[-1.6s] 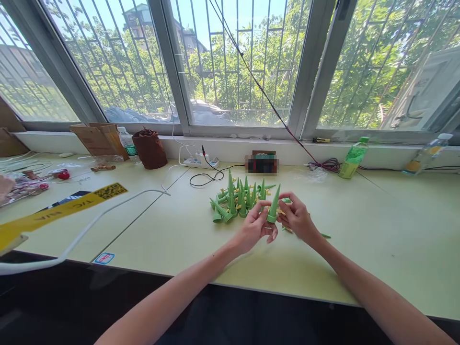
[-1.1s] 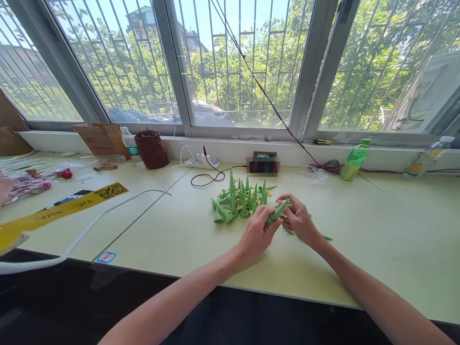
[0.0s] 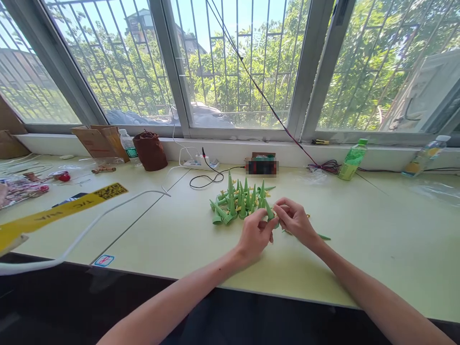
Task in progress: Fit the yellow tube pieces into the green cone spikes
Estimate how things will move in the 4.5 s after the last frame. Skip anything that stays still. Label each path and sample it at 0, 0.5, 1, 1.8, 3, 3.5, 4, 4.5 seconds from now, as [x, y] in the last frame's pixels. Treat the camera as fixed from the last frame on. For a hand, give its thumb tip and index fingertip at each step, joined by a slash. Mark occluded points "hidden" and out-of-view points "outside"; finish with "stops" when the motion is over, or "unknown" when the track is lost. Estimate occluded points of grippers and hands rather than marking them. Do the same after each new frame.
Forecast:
green cone spike: [270, 213] [266, 212] [269, 213] [268, 214] [268, 214] [272, 221] [268, 215] [276, 222]
left hand: [280, 221]/[271, 225] [276, 216]/[269, 222] [274, 220]/[267, 227] [273, 212]/[269, 222] [271, 212]/[271, 222] [275, 223]/[279, 221] [273, 211]/[272, 222] [281, 229]/[275, 234]
right hand: [275, 207]/[277, 212] [275, 209]/[279, 215] [274, 209]/[283, 221] [279, 211]/[284, 222] [278, 210]/[281, 222] [275, 210]/[287, 224] [278, 211]/[281, 220] [275, 210]/[288, 225]

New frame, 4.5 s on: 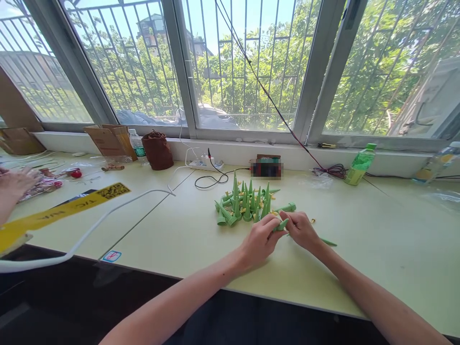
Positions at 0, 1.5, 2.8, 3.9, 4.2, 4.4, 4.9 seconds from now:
green cone spike: [281, 225] [275, 215] [278, 220] [272, 215] [273, 215] [273, 215] [278, 222]
left hand: [286, 232]/[280, 237] [281, 222]/[270, 229] [284, 227]/[277, 234] [278, 214]/[275, 225] [278, 214]/[272, 226] [278, 215]/[274, 226] [279, 224]/[283, 222]
right hand: [280, 213]/[293, 228] [280, 214]/[289, 227] [281, 212]/[294, 227] [282, 214]/[291, 227] [283, 214]/[283, 225] [282, 214]/[289, 228] [281, 212]/[290, 229]

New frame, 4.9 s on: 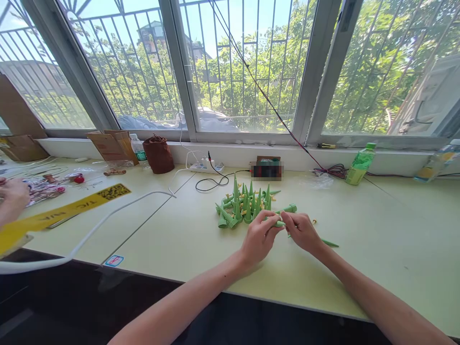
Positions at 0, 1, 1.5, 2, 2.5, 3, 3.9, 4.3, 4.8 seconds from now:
green cone spike: [279, 223] [283, 228] [281, 213] [281, 222] [280, 218] [283, 213] [281, 221] [277, 217] [277, 218]
left hand: [280, 226]/[284, 224] [283, 221]/[279, 226] [283, 221]/[277, 220] [276, 212]/[281, 236] [284, 226]/[286, 219] [279, 217]/[280, 231] [283, 226]/[282, 223] [283, 224]/[279, 214] [284, 223]/[278, 214]

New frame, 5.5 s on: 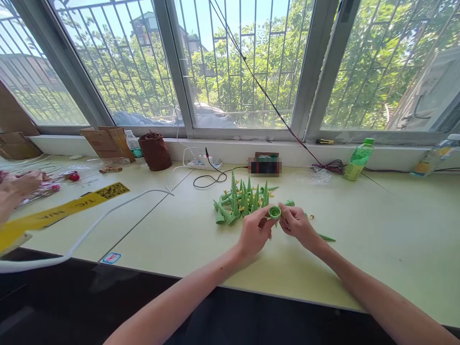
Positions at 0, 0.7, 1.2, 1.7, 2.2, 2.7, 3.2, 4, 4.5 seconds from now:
green cone spike: [275, 213] [277, 220] [276, 220] [272, 226] [270, 226] [269, 226] [276, 224] [271, 230] [271, 230]
left hand: [277, 218]/[281, 210] [280, 218]/[282, 213] [277, 213]/[277, 205] [278, 213]/[280, 209] [279, 213]/[283, 213] [279, 214]/[281, 212] [282, 222]/[278, 213] [277, 227]/[275, 217] [279, 233]/[275, 221]
right hand: [279, 205]/[289, 222] [280, 209]/[288, 224] [280, 208]/[286, 226] [277, 212]/[280, 228] [277, 213]/[284, 229] [276, 214]/[283, 228] [292, 197]/[298, 211] [287, 217]/[286, 217] [288, 219]/[286, 218]

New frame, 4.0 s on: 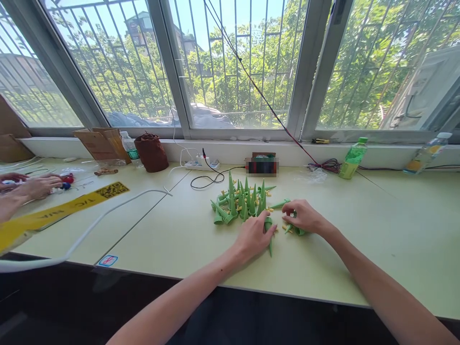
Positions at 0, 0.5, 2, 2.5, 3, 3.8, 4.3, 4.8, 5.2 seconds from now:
green cone spike: [269, 229] [268, 229] [268, 219] [267, 216] stops
yellow tube piece: [285, 218] [285, 217] [275, 207] [272, 209] stops
left hand: [275, 226]/[272, 217] [276, 232]/[272, 220] [274, 219]/[268, 211] [273, 216]/[266, 209] [271, 214]/[265, 207] [273, 217]/[267, 210] stops
right hand: [285, 216]/[283, 216] [286, 218]/[283, 217] [280, 203]/[277, 202] [278, 205]/[276, 205] [277, 208]/[274, 203] [278, 205]/[275, 205] [278, 208]/[276, 210] [278, 206]/[281, 219] [275, 209]/[280, 219]

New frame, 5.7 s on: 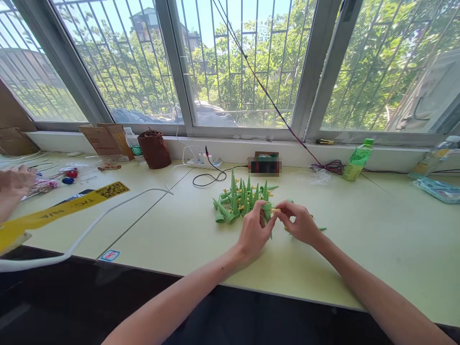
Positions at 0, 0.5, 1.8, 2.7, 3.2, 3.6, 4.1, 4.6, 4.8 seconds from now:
left hand: [276, 216]/[270, 208] [277, 216]/[269, 207] [277, 217]/[269, 207] [278, 219]/[273, 208] [270, 211]/[271, 199] [275, 216]/[275, 212] [269, 219]/[264, 226] [261, 215]/[262, 207] [263, 214]/[260, 200]
right hand: [276, 212]/[276, 214] [276, 212]/[276, 214] [275, 212]/[277, 217] [277, 209]/[288, 222] [282, 204]/[287, 221] [281, 205]/[288, 223] [293, 195]/[294, 207] [298, 198]/[300, 203] [295, 203]/[299, 208]

